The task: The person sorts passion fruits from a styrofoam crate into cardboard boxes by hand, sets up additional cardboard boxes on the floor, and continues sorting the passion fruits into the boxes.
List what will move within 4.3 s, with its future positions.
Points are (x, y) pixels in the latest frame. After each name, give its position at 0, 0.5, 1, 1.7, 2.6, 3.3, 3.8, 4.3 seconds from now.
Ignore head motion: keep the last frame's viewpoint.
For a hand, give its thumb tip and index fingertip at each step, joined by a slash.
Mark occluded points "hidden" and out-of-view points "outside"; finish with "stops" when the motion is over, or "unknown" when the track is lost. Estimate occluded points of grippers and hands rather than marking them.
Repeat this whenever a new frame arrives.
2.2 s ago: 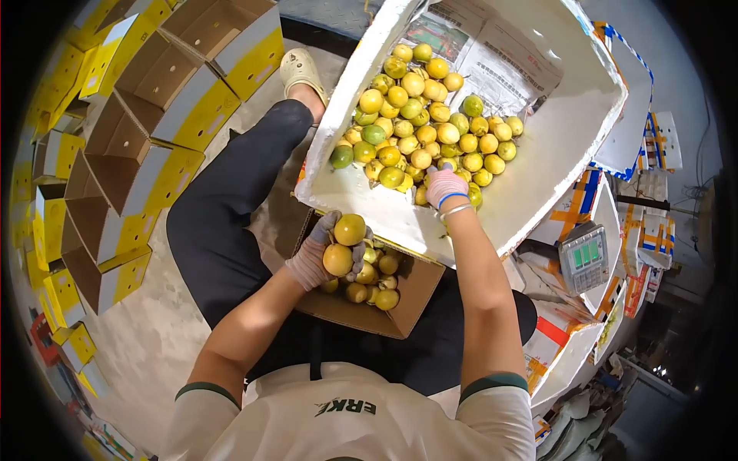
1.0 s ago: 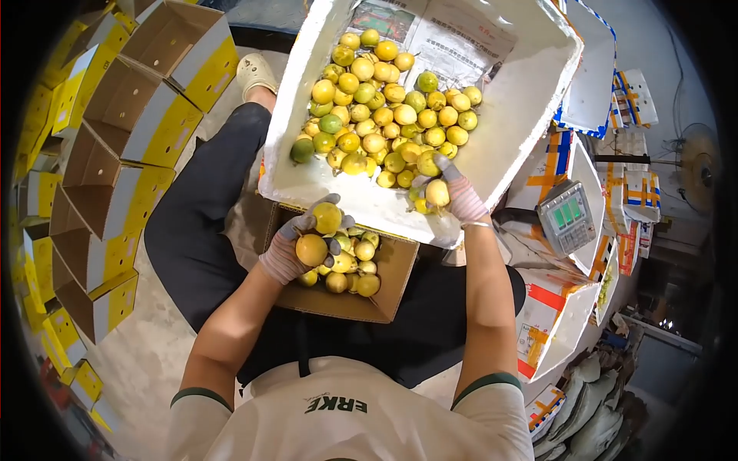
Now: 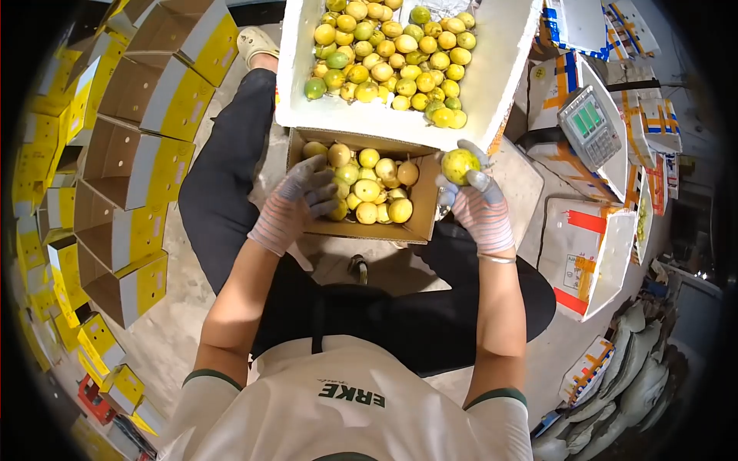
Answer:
yellow cardboard box of passion fruit: (362, 187) (362, 187) (356, 183) (445, 245) (533, 195) (540, 202) stops
yellow-green passion fruit: (459, 166) (490, 264) hidden hidden hidden hidden hidden hidden
left hand: (304, 164)/(321, 160) (277, 180)/(280, 165) (297, 184)/(287, 170) (381, 266)/(370, 249) (507, 183)/(504, 168) (394, 108)/(387, 98) (389, 110)/(383, 100) (381, 115)/(378, 100)
right hand: (477, 173)/(458, 144) (511, 257)/(492, 254) (483, 234)/(479, 223) (538, 284)/(541, 286) (587, 195)/(597, 186) (404, 42)/(407, 36) (437, 126)/(433, 118) (573, 186)/(559, 160)

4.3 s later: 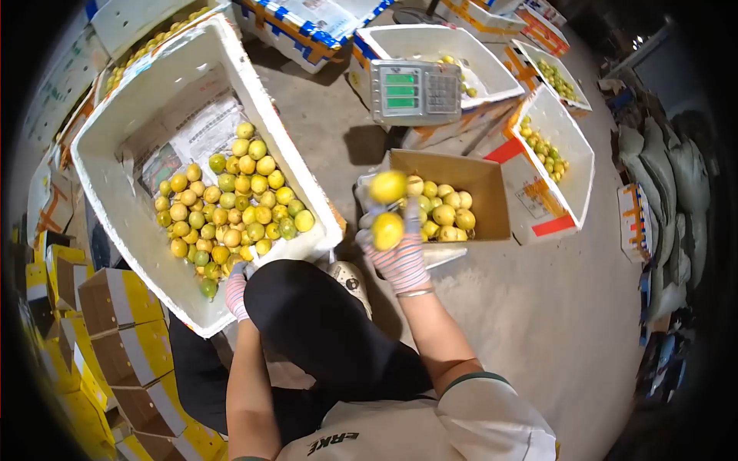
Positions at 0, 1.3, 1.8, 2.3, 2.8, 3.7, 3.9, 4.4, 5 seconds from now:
yellow cardboard box of passion fruit: (444, 202) (444, 202) (444, 202) (444, 202) (444, 202) (444, 202) (444, 202) (433, 204) (458, 238)
left hand: (254, 274)/(245, 263) (180, 374)/(174, 340) (147, 368)/(145, 344) (166, 347)/(170, 333) (246, 372)/(248, 363) (193, 349)/(195, 333) (188, 287)/(190, 271) (197, 237)/(199, 224) (308, 299)/(305, 281)
right hand: (414, 198)/(380, 192) (315, 241)/(310, 228) (266, 219)/(257, 210) (246, 240)/(244, 223) (393, 207)/(353, 203) (204, 312)/(197, 300) (210, 304)/(213, 290) (463, 184)/(478, 166) (509, 293)/(506, 302)

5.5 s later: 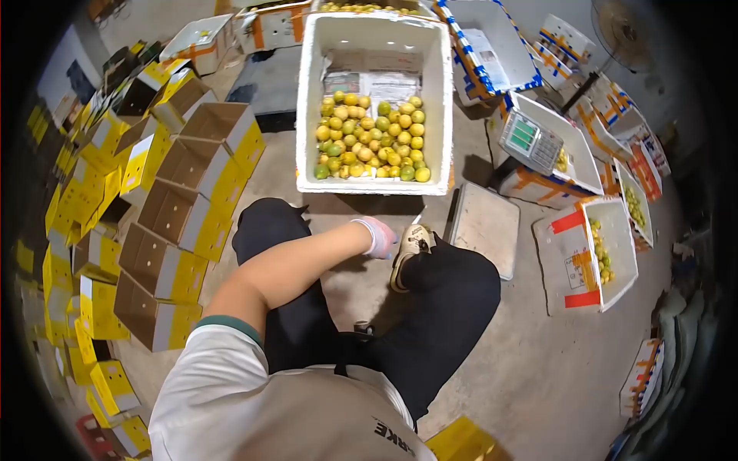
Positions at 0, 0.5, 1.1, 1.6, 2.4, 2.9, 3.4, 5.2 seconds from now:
left hand: (386, 258)/(386, 245) (358, 274)/(364, 255) (352, 213)/(356, 197) (354, 197)/(346, 195) (353, 171)/(348, 167) (350, 146)/(345, 144) (343, 123)/(336, 105) (495, 177)/(499, 145)
right hand: (493, 425)/(487, 420) (546, 333)/(546, 328) (435, 172)/(438, 165) (363, 206)/(364, 183) (377, 143)/(379, 134) (361, 147)/(363, 133) (358, 145)/(366, 135) (535, 208)/(533, 209)

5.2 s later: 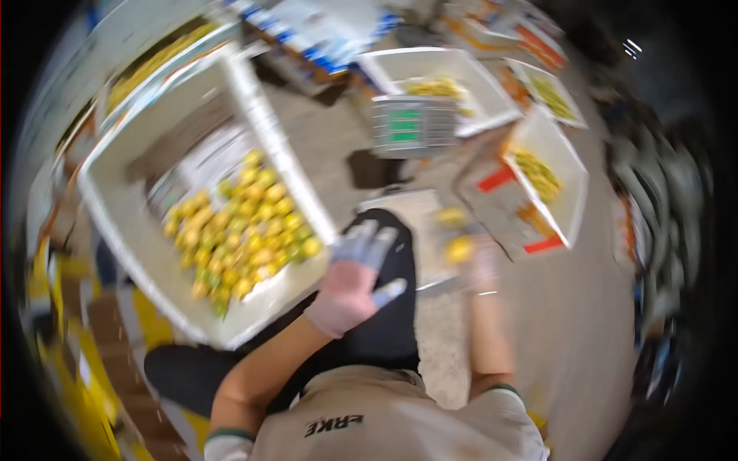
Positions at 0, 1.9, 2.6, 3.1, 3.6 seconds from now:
large white styrofoam crate lined with newspaper: (213, 202) (207, 202) (202, 219) (218, 196) (212, 224)
handful of orange-yellow passion fruits: hidden hidden (261, 291) (556, 147) hidden
left hand: (398, 288)/(383, 232) (255, 310)/(256, 305) (247, 292)/(243, 273) (279, 280)/(278, 273) (290, 244)/(277, 246)
right hand: (459, 234)/(457, 232) (206, 282)/(199, 272) (268, 269)/(250, 278) (570, 170)/(554, 163) (460, 246)/(462, 246)

